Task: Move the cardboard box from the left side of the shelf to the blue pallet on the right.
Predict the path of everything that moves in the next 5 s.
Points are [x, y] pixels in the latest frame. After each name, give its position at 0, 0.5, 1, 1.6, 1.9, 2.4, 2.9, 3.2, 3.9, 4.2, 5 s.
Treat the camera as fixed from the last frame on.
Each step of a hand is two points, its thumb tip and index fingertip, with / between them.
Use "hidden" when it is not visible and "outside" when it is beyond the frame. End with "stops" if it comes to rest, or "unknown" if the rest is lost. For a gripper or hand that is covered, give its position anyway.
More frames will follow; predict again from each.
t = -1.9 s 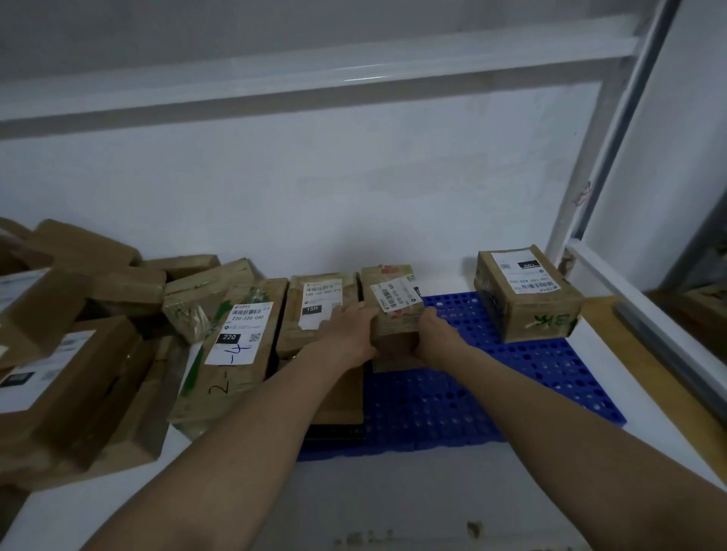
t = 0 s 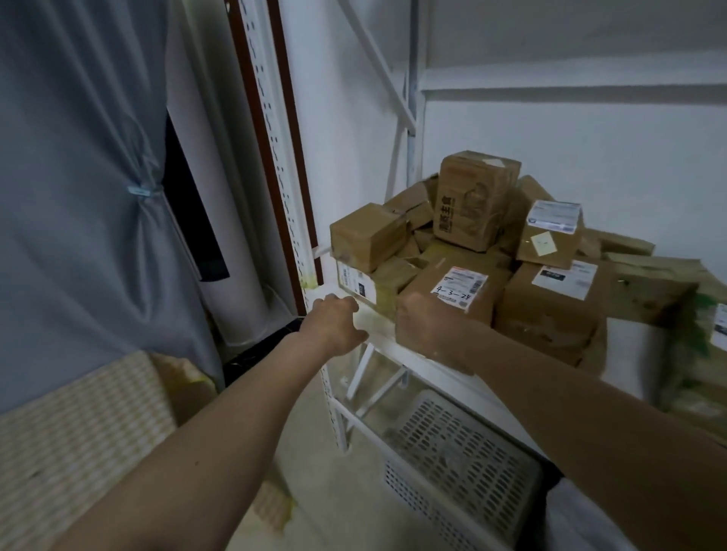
plain brown cardboard box: [368, 235] [365, 222] [366, 219] [372, 214] [407, 248] [508, 302] outside outside outside outside outside
left hand: [367, 332]/[354, 304] [351, 277]/[337, 240] [354, 253]/[337, 226] [358, 247]/[351, 226] [379, 270]/[382, 249] [457, 326]/[467, 289] [683, 424]/[714, 389] outside outside outside outside
right hand: [405, 316]/[406, 320] [372, 267]/[378, 266] [356, 252]/[373, 248] [369, 246]/[398, 233] [408, 276]/[433, 265] [500, 335]/[550, 318] outside outside outside outside outside

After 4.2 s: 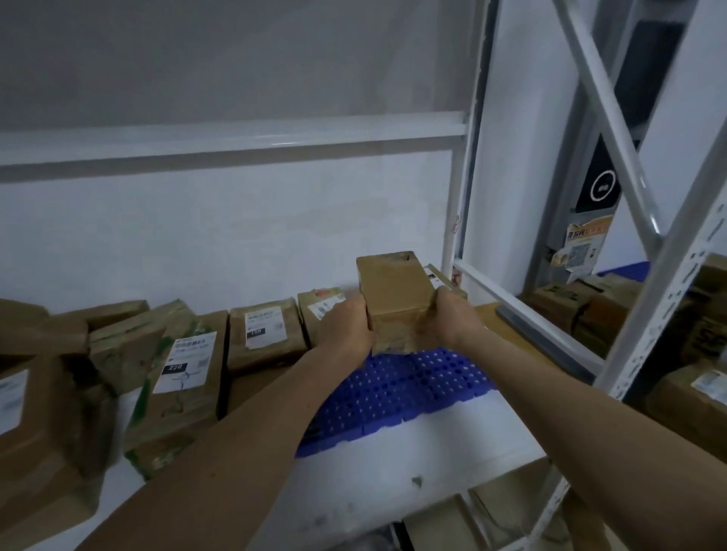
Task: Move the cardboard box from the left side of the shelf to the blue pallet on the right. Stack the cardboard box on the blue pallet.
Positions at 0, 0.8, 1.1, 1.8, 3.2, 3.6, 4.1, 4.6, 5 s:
plain brown cardboard box: [398, 300] [387, 309] stops
left hand: [369, 333]/[366, 314] [367, 331]/[363, 312] [381, 345]/[377, 303] [391, 340]/[398, 295] [353, 323]/[348, 314] [292, 348]/[284, 346] [25, 496]/[33, 490] outside outside
right hand: [418, 322]/[431, 308] [413, 311]/[416, 314] [422, 293]/[418, 292] [415, 310]/[428, 288] [393, 316]/[383, 312] [326, 342]/[324, 343] [128, 459]/[122, 448] outside outside

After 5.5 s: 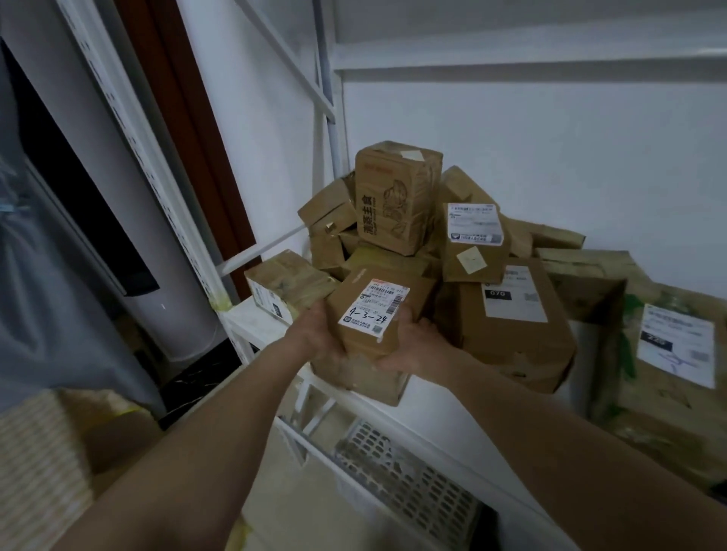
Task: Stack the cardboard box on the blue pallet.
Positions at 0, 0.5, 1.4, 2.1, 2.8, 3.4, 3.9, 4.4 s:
large cardboard box with handwritten numbers on its label: [373, 327] [369, 333] [348, 495] outside hidden hidden outside outside
left hand: [345, 359]/[326, 306] [338, 357]/[329, 312] [258, 543]/[282, 448] outside unknown
right hand: [371, 366]/[400, 301] [354, 361]/[405, 302] outside/[400, 459] outside unknown

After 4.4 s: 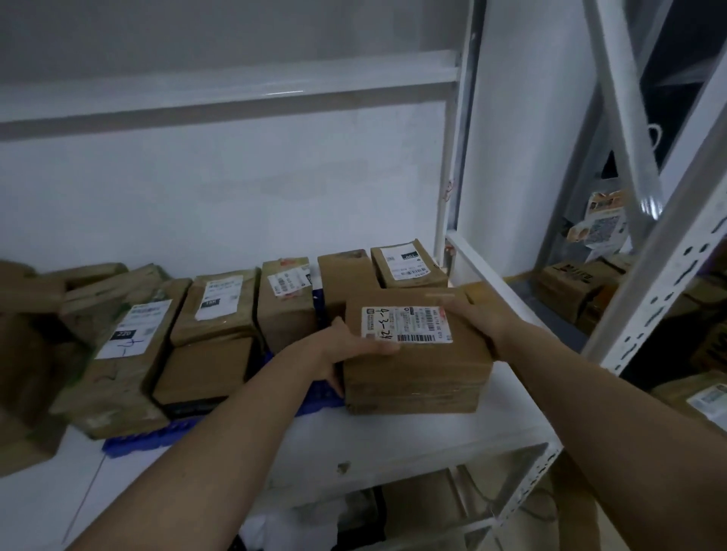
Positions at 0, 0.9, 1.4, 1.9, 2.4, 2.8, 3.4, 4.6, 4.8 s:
large cardboard box with handwritten numbers on its label: [416, 348] [417, 336] [418, 333] [415, 334] [426, 321] stops
left hand: [398, 351]/[359, 327] [406, 326]/[379, 331] [409, 321]/[383, 331] [389, 309]/[367, 321] [306, 344]/[293, 338] [180, 409]/[165, 411] outside outside outside
right hand: [434, 301]/[441, 317] [461, 285]/[442, 314] [459, 284]/[441, 309] [447, 280]/[453, 293] [338, 331]/[341, 314] [223, 394]/[225, 361] outside outside outside

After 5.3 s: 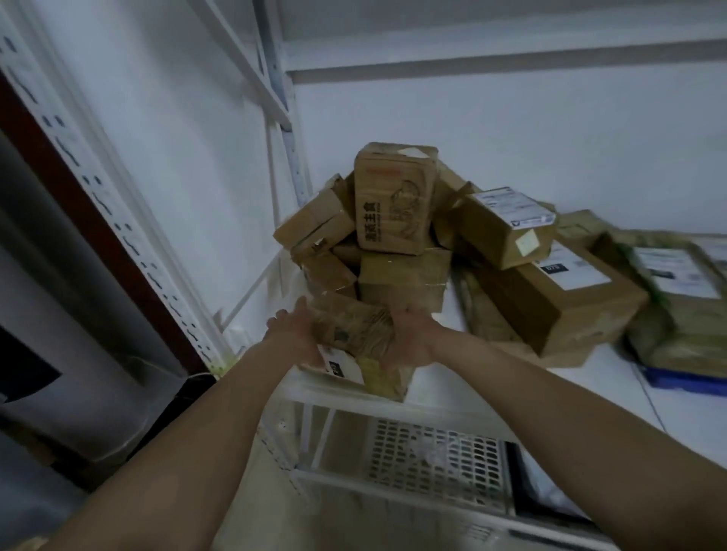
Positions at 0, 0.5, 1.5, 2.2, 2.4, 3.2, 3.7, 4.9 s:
yellowish tape-wrapped cardboard box: [354, 343] [428, 400] outside outside outside outside outside outside
left hand: [323, 365]/[302, 297] [363, 435]/[366, 346] outside outside outside outside outside outside
right hand: [370, 368]/[387, 301] [478, 489]/[486, 375] outside outside outside outside outside outside

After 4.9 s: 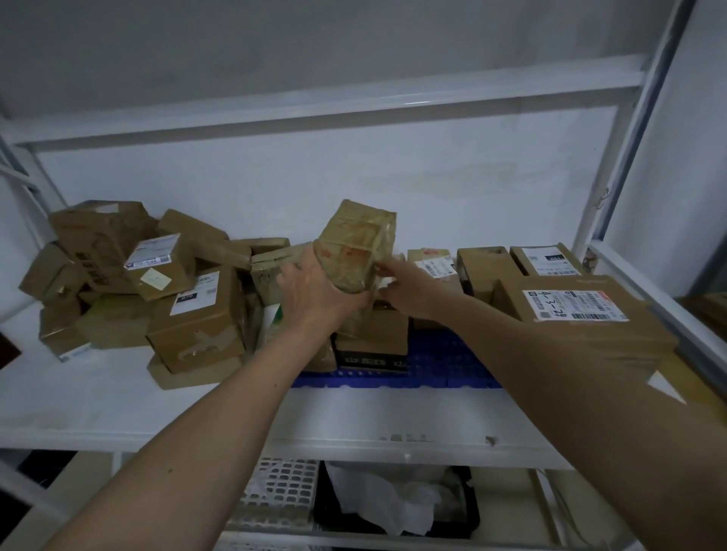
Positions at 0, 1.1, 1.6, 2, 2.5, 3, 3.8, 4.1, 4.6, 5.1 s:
yellowish tape-wrapped cardboard box: [354, 259] [306, 255] stops
small cardboard box with white label and yellow sticker: [160, 265] [160, 265] [160, 265] [160, 265] [160, 265] [157, 265] [153, 253] [200, 267] [323, 296] [431, 330]
left hand: [377, 287]/[313, 245] [321, 268]/[283, 240] [246, 283]/[243, 286] [137, 382]/[144, 374] [117, 404]/[105, 379] [79, 343]/[68, 322] [110, 298]/[79, 231] [158, 297]/[142, 213] [273, 328]/[282, 252] [414, 363]/[402, 290]
right hand: [380, 290]/[371, 265] [326, 277]/[324, 261] [287, 276]/[288, 254] [234, 353]/[237, 328] [202, 348]/[202, 331] [111, 304]/[156, 244] [111, 250]/[172, 229] [158, 246]/[189, 255] [298, 259]/[321, 261] [414, 345]/[421, 291]

